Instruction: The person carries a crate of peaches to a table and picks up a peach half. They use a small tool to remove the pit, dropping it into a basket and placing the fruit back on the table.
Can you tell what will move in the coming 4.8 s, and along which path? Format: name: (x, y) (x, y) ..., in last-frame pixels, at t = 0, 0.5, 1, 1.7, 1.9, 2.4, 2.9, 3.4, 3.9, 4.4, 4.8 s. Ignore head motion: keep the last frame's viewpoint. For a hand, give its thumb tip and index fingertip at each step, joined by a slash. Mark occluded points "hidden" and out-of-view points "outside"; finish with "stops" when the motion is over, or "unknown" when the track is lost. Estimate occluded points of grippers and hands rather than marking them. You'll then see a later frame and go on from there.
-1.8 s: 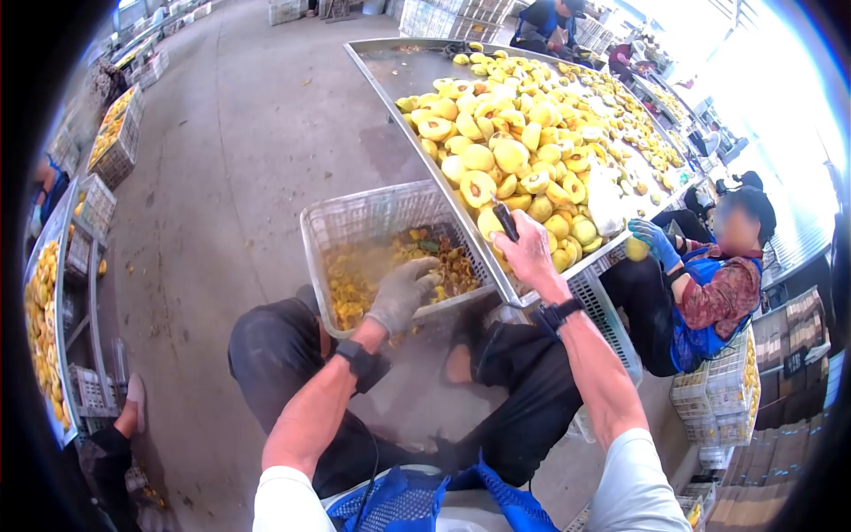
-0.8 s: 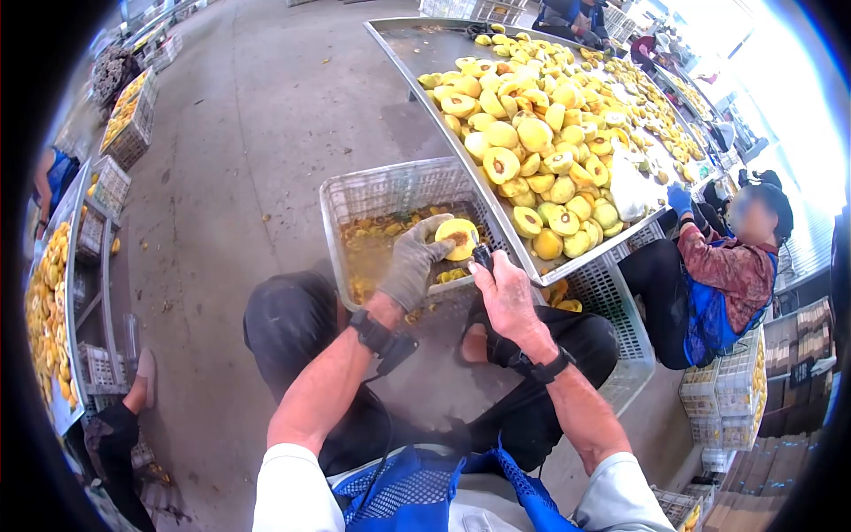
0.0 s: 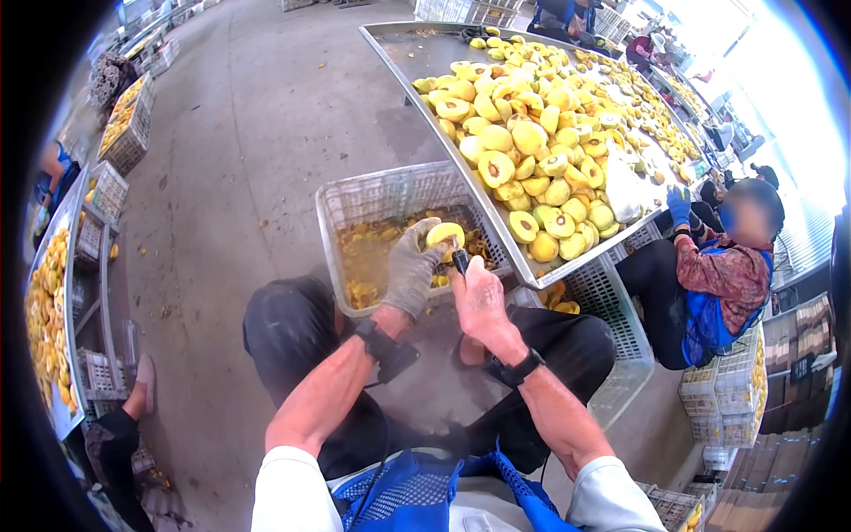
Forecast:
black-handled pitting tool: (461, 259) (460, 264) (458, 269) (472, 281) (489, 271) (481, 263) (486, 263) (471, 245) (469, 253) (463, 258) (457, 262)
yellow peach half: (444, 238) (444, 243) (443, 249) (455, 262) (450, 258) (450, 284) (462, 250) (436, 230) (438, 230) (440, 234) (439, 238)
left hand: (446, 242)/(437, 217) (450, 248)/(441, 226) (445, 249)/(439, 229) (445, 236)/(462, 237) (441, 233)/(456, 234) (462, 252)/(470, 251) (472, 264)/(458, 231) (445, 230)/(436, 206) (446, 234)/(440, 208) (448, 239)/(441, 215) (445, 241)/(439, 217)
right hand: (453, 271)/(467, 273) (452, 276)/(467, 277) (454, 278)/(468, 281) (465, 292)/(482, 293) (478, 278)/(493, 283) (464, 275)/(472, 271) (474, 256)/(478, 258) (458, 254)/(464, 252) (458, 261)/(475, 267) (456, 267)/(471, 272) (453, 272)/(466, 274)

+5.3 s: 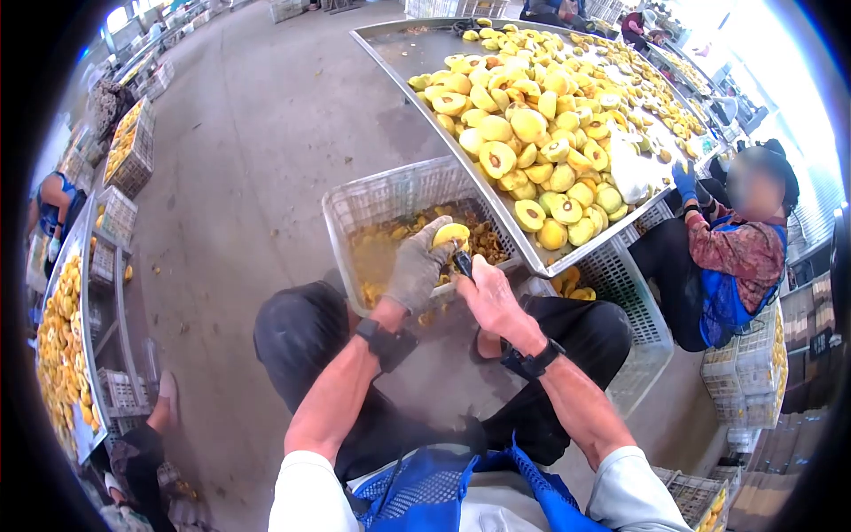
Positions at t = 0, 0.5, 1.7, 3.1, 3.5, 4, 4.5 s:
black-handled pitting tool: (463, 262) (467, 272) (461, 256) (574, 193) (568, 197) (489, 222) (482, 231)
yellow peach half: (451, 237) (460, 248) (424, 247) hidden hidden hidden hidden
yellow peach half: (566, 209) (566, 209) (566, 209) (556, 208) (537, 214) (463, 233) (455, 240)
left hand: (454, 241)/(450, 217) (463, 252)/(466, 232) (413, 215)/(426, 227) (460, 236)/(470, 226) (477, 239)/(479, 225) (464, 239)/(460, 212) (464, 240)/(459, 222)
right hand: (457, 274)/(471, 277) (459, 282)/(474, 288) (457, 267)/(471, 267) (559, 207)/(575, 200) (545, 208)/(556, 205) (478, 231)/(487, 210) (478, 237)/(491, 229)

